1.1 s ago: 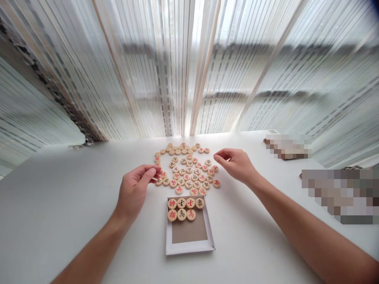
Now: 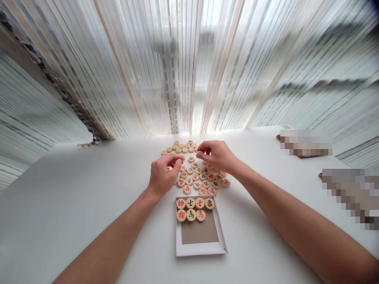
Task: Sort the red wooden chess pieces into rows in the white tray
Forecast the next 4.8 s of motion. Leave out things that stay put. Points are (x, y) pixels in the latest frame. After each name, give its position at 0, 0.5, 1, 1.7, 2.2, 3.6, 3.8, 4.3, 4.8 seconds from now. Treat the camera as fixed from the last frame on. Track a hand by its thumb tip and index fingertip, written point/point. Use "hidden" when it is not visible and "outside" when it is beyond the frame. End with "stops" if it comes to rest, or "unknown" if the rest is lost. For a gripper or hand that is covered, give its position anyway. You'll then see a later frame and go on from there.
wooden chess piece with red horse character: (200, 154) (196, 167) (198, 167) (201, 169) (201, 169) (202, 166) (201, 167) (203, 174) (202, 169)
left hand: (182, 160)/(185, 161) (199, 169)/(199, 166) (202, 170)/(202, 168) (205, 172)/(205, 171) (204, 171)/(205, 171) (205, 174)/(205, 161) (206, 175)/(205, 163) (207, 182)/(212, 169) (207, 178)/(206, 166)
right hand: (196, 156)/(197, 155) (197, 168)/(195, 166) (199, 168)/(199, 168) (203, 171)/(202, 169) (202, 172)/(203, 169) (201, 170)/(199, 162) (201, 176)/(198, 164) (200, 179)/(204, 177) (202, 172)/(197, 173)

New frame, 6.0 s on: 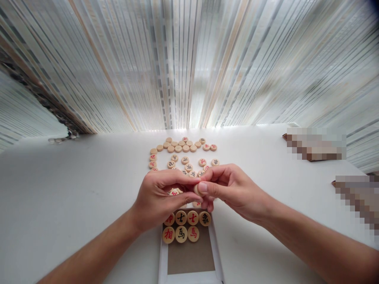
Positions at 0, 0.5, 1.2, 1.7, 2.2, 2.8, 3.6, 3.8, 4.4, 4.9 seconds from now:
wooden chess piece with red horse character: (200, 189) (199, 188) (200, 189) (200, 190) (199, 189) (200, 190) (198, 186) (197, 185) (193, 182) (196, 180)
left hand: (203, 200)/(207, 182) (202, 199)/(202, 180) (204, 202)/(202, 185) (205, 203)/(202, 185) (205, 205)/(201, 185) (206, 206)/(202, 187) (206, 200)/(197, 184) (206, 198)/(198, 182) (200, 190)/(196, 179) (199, 189)/(196, 175)
right hand: (198, 195)/(198, 194) (198, 190)/(189, 188) (195, 203)/(197, 192) (196, 206)/(197, 192) (198, 209)/(197, 191) (196, 200)/(198, 193) (195, 193)/(189, 179) (195, 191)/(189, 176) (193, 189)/(188, 181) (194, 192)/(194, 178)

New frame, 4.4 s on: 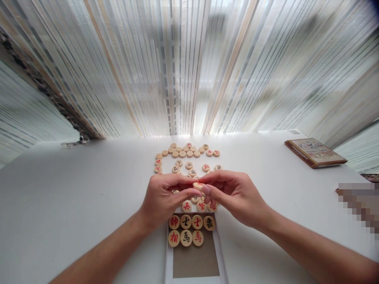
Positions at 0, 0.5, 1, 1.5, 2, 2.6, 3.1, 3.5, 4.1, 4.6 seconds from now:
wooden chess piece with red horse character: (199, 186) (201, 185) (202, 181) (200, 179) (202, 181) (200, 181) (202, 181) (202, 183) (205, 192) (204, 188)
left hand: (205, 195)/(201, 183) (204, 194)/(201, 180) (202, 189)/(201, 176) (201, 185)/(201, 176) (204, 189)/(201, 175) (204, 189)/(201, 175) (206, 191)/(203, 179) (209, 195)/(206, 180) (209, 200)/(214, 188) (206, 198)/(208, 181)
right hand: (199, 193)/(194, 186) (200, 196)/(200, 183) (202, 187)/(201, 176) (203, 190)/(200, 174) (202, 194)/(198, 172) (204, 191)/(199, 175) (202, 188)/(198, 185) (202, 193)/(199, 194) (199, 199)/(206, 198) (203, 191)/(204, 196)

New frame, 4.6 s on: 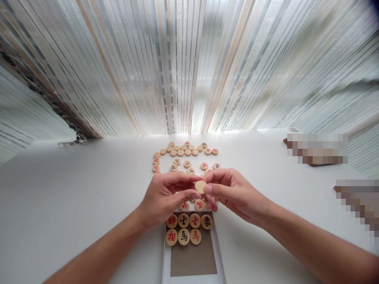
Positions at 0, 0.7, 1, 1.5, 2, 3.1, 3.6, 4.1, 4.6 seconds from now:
wooden chess piece with red horse character: (201, 187) (204, 191) (204, 191) (210, 213) (208, 260) (200, 260) (195, 248) (199, 247) (197, 253)
left hand: (203, 196)/(205, 179) (207, 201)/(215, 188) (209, 201)/(216, 187) (213, 227)/(216, 202) (215, 282)/(215, 246) (198, 271)/(204, 249) (198, 264)/(202, 237) (200, 256)/(210, 250) (195, 264)/(194, 236)
right hand: (200, 190)/(201, 194) (199, 202)/(207, 198) (200, 199)/(206, 198) (207, 221)/(210, 219) (203, 272)/(207, 264) outside/(197, 256) (199, 262)/(193, 244) (200, 256)/(197, 247) (208, 263)/(198, 253)

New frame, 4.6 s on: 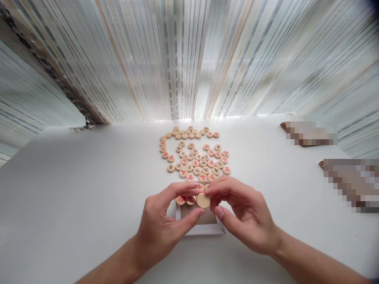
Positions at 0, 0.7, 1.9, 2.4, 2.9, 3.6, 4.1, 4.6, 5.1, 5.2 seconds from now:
wooden chess piece with red horse character: (203, 200) (207, 208) (202, 204) (204, 201) (201, 199) stops
left hand: (201, 210)/(201, 188) (204, 213)/(209, 199) (200, 198)/(199, 186) (179, 178)/(184, 177) (180, 179)/(186, 180) (180, 179)/(185, 179) (177, 176)/(182, 177) (165, 166)/(169, 168) (167, 166)/(169, 171) (167, 166)/(169, 172)
right hand: (211, 207)/(205, 198) (203, 206)/(201, 198) (205, 210)/(199, 202) (208, 204)/(209, 204) (204, 204)/(207, 204) (203, 203)/(206, 202) (217, 180)/(220, 187) (219, 166)/(225, 178) (230, 147)/(226, 161) (234, 148)/(230, 162)

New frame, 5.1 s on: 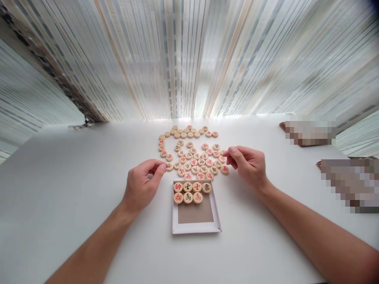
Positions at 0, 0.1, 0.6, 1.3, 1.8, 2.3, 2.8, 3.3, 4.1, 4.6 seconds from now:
left hand: (165, 165)/(167, 170) (165, 165)/(168, 171) (167, 165)/(169, 171) (166, 165)/(168, 171) (167, 166)/(169, 172) (169, 167)/(171, 172) (170, 168)/(171, 172) (170, 167)/(171, 170) (177, 158)/(180, 162) (191, 158)/(192, 155)
right hand: (228, 147)/(224, 161) (232, 148)/(227, 162) (229, 149)/(226, 165) (235, 145)/(228, 158) (231, 148)/(226, 155) (228, 151)/(224, 159) (224, 154)/(224, 163) (203, 152)/(203, 153) (197, 152)/(196, 152) (192, 157)/(187, 156)

